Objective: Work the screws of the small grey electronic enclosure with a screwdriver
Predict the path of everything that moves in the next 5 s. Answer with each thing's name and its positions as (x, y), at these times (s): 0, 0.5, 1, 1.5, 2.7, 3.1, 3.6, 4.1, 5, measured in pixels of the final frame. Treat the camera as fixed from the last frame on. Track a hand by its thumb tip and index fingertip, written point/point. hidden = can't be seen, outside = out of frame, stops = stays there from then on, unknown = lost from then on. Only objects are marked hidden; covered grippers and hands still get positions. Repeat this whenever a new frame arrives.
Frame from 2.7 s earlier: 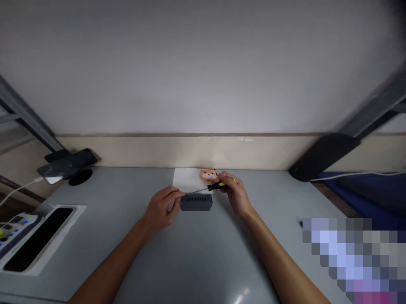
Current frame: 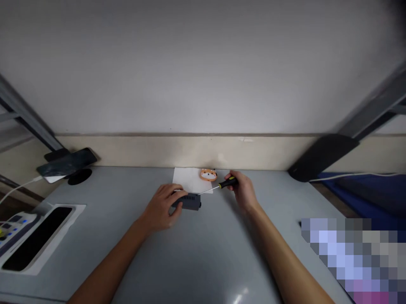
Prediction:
left hand: (180, 203)/(189, 196) (185, 205)/(196, 197) stops

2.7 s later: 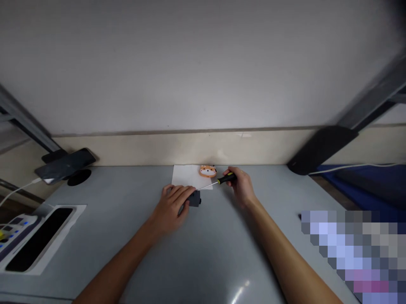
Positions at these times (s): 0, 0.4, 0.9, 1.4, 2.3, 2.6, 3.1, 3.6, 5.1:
black and yellow screwdriver: (219, 182) (219, 181) (219, 181) (220, 181) (220, 180) (222, 179) (221, 179) (224, 176) (219, 206)
small grey electronic enclosure: (188, 198) (188, 198) (188, 198) (188, 198) (188, 198) (188, 198) (188, 198) (187, 198) (197, 204)
left hand: (187, 201)/(197, 190) (186, 200)/(197, 190) (187, 201)/(197, 191) (187, 200)/(198, 192) (187, 200)/(197, 193) (187, 201)/(197, 194) (188, 201)/(199, 193) (181, 201)/(186, 189) (183, 195)/(188, 193)
right hand: (228, 167)/(225, 173) (228, 167)/(224, 174) (229, 167)/(224, 175) (229, 167)/(224, 174) (231, 167)/(226, 175) (233, 166)/(228, 173) (233, 166)/(227, 173) (236, 165)/(230, 172) (212, 195)/(224, 211)

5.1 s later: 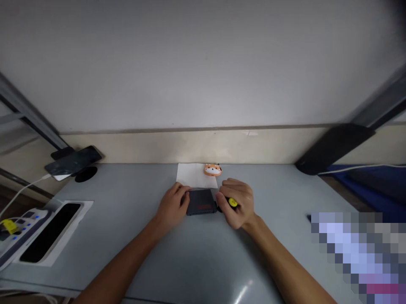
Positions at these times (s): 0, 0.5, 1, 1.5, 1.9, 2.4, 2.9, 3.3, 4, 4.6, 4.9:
black and yellow screwdriver: (226, 204) (225, 204) (223, 209) (225, 210) (224, 206) (225, 206) (206, 214) (213, 212) (226, 191) (233, 201) (226, 204)
left hand: (187, 193)/(193, 191) (188, 195)/(193, 191) (188, 194)/(194, 190) (188, 195)/(195, 191) (188, 194)/(195, 191) (194, 209)/(199, 191) (188, 191)/(194, 190) (188, 194)/(193, 191) (195, 197)/(197, 198) (184, 179)/(185, 178) (180, 179)/(187, 180)
right hand: (218, 194)/(230, 210) (217, 193)/(226, 209) (213, 199)/(223, 215) (215, 198)/(225, 216) (216, 194)/(225, 210) (219, 191)/(230, 208) (205, 202)/(204, 216) (215, 193)/(214, 211) (235, 173)/(227, 186) (230, 179)/(232, 197) (222, 186)/(229, 203)

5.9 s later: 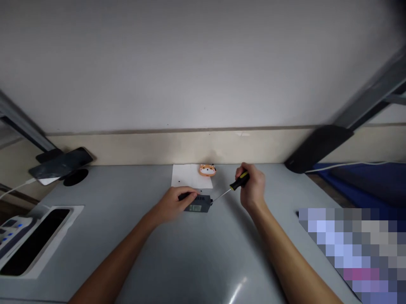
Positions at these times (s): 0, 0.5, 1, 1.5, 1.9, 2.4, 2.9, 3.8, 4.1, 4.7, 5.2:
black and yellow screwdriver: (234, 186) (232, 185) (231, 185) (230, 186) (226, 190) (217, 184) (219, 183) (221, 183) (224, 184) stops
left hand: (197, 194)/(201, 196) (202, 204)/(207, 202) (206, 206)/(207, 202) stops
right hand: (243, 164)/(239, 175) (243, 164)/(237, 175) (240, 164)/(234, 176) (240, 164)/(234, 178) (236, 168)/(235, 174) (234, 167)/(226, 167) (234, 168)/(231, 168) (237, 166)/(230, 161) (251, 156)/(239, 165) (251, 158)/(240, 168) (252, 156)/(242, 167)

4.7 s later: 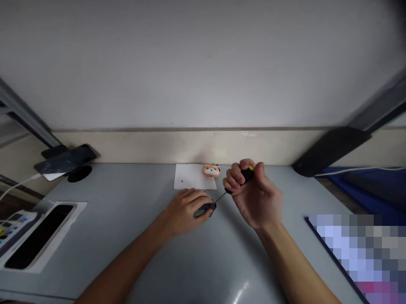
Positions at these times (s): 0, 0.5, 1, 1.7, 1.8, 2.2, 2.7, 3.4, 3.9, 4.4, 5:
black and yellow screwdriver: (229, 189) (232, 187) (233, 187) (233, 188) (233, 187) (234, 185) (224, 180) (212, 180) (212, 180) (227, 173) (225, 177)
tiny black screw: hidden hidden hidden hidden hidden hidden (206, 191) (191, 187) (187, 186) (183, 181) (183, 181)
left hand: (210, 209)/(213, 205) (210, 208)/(213, 205) (211, 209)/(213, 205) (210, 208)/(213, 205) (210, 208)/(213, 205) (209, 206)/(212, 207) (176, 178)/(178, 179) (182, 182)/(184, 179) (187, 188)/(188, 187) (177, 180)/(180, 180) (178, 176)/(182, 178)
right hand: (260, 160)/(248, 171) (262, 159)/(250, 170) (265, 158)/(252, 170) (262, 160)/(253, 172) (264, 160)/(255, 171) (265, 158)/(259, 168) (232, 169)/(237, 168) (215, 173)/(227, 173) (217, 172)/(227, 174) (237, 164)/(248, 163) (234, 167)/(243, 168)

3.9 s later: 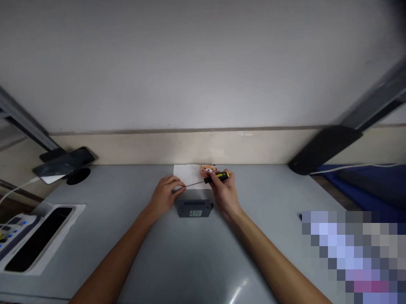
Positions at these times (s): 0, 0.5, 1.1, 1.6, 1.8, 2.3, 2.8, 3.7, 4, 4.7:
black and yellow screwdriver: (209, 180) (223, 173) (221, 176) (234, 181) (232, 189) (225, 189) (219, 181) (216, 186) stops
small grey electronic enclosure: (194, 209) (194, 209) (194, 209) (198, 206) (198, 207) (199, 207) (207, 210) stops
left hand: (185, 188)/(185, 187) (175, 181)/(178, 180) (176, 177)/(180, 178) (197, 197)/(203, 194) (194, 194)/(200, 196) (197, 223)/(206, 202) (193, 192)/(203, 202) (192, 202)/(196, 201) stops
right hand: (213, 172)/(223, 173) (232, 164)/(243, 162) (230, 167)/(239, 167) (244, 171)/(250, 173) (238, 172)/(245, 173) (224, 181)/(229, 177) (234, 161)/(233, 168) (237, 163)/(233, 170) stops

